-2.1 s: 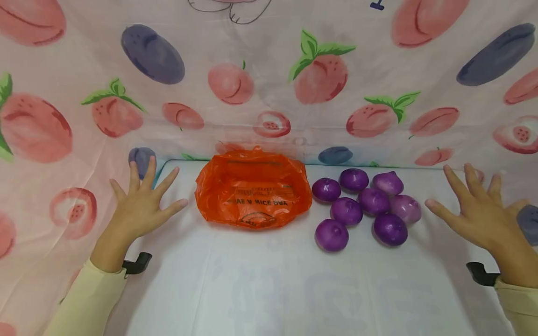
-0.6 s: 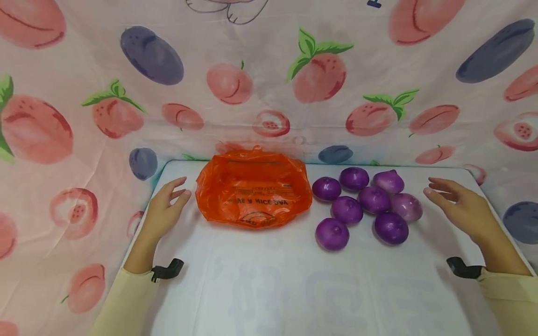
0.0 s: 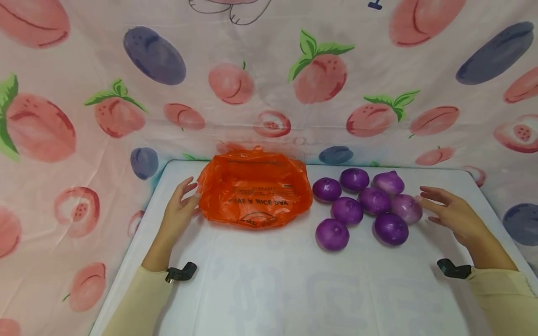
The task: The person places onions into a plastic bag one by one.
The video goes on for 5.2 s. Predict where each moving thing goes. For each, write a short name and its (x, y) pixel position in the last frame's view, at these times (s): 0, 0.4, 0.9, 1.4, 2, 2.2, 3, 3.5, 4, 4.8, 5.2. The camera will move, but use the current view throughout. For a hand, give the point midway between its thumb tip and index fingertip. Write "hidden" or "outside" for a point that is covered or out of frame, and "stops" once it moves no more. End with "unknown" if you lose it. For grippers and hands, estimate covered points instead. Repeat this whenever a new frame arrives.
pale purple onion: (407, 209) (407, 209) (407, 209) (407, 208) (407, 208) (406, 208) (408, 207) (409, 206) (413, 207) (395, 194) (376, 191)
right hand: (418, 193) (412, 194) (408, 198) (409, 201) (409, 201) (409, 201) (411, 200) (414, 200) (417, 201) (399, 188) (379, 183)

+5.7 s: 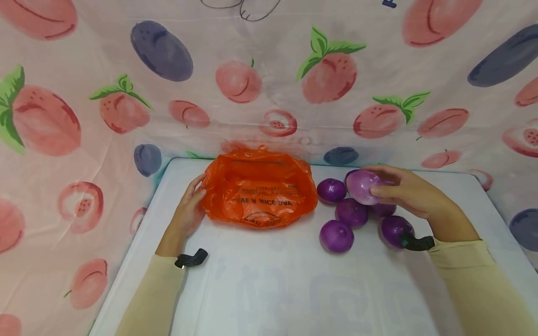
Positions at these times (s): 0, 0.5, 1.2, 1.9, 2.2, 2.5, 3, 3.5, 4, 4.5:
pale purple onion: (364, 187) (346, 184) (319, 182) (289, 180) (277, 181) (268, 180) (255, 180) (245, 183) (238, 189) (234, 197)
right hand: (366, 181) (347, 177) (321, 174) (289, 173) (277, 174) (267, 173) (254, 174) (244, 175) (236, 183) (233, 192)

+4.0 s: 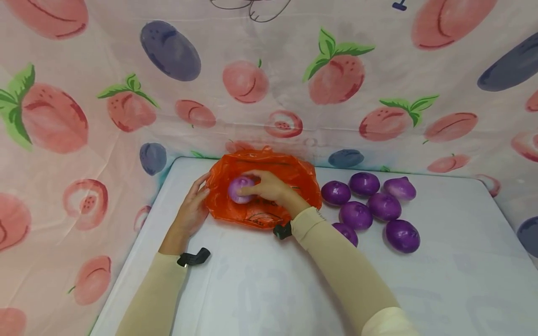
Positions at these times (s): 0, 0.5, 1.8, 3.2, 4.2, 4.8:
pale purple onion: (242, 189) (238, 197) (238, 204) stops
right hand: (240, 183) (237, 192) (235, 198) (248, 193) (347, 172) (397, 181)

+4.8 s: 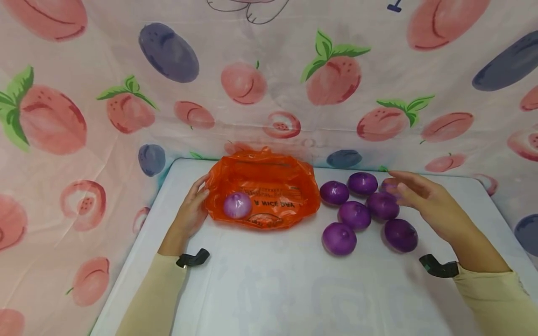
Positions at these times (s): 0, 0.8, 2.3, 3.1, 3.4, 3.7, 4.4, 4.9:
dark purple onion: (401, 235) (401, 235) (399, 237) (395, 238) (398, 240) (407, 238) (397, 229) (384, 225)
right hand: (395, 181) (409, 202) (400, 226) (397, 230) (400, 230) (406, 225) (397, 216) (383, 214)

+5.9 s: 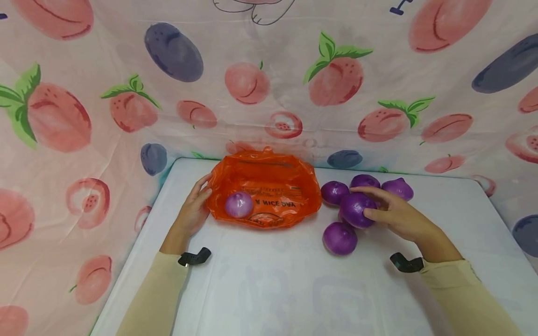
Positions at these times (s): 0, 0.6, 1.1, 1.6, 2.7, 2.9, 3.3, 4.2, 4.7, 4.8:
dark purple onion: (358, 210) (334, 200) (314, 194) (293, 188) (256, 182) (251, 183) (244, 185) (248, 180) stops
right hand: (357, 201) (332, 191) (311, 185) (290, 178) (252, 173) (248, 176) (240, 178) (246, 174) stops

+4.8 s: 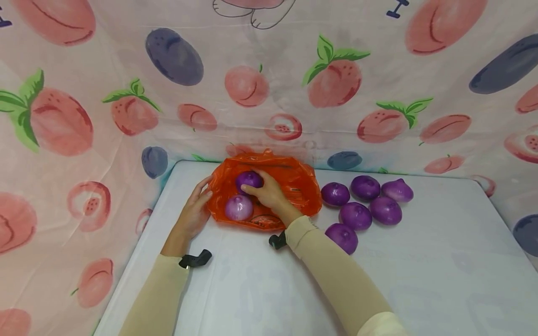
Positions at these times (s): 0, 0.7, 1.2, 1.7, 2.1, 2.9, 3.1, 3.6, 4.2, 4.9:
right hand: (248, 176) (249, 179) (249, 179) (252, 177) (260, 181) (332, 165) (348, 162) (388, 158) (414, 164) (409, 179)

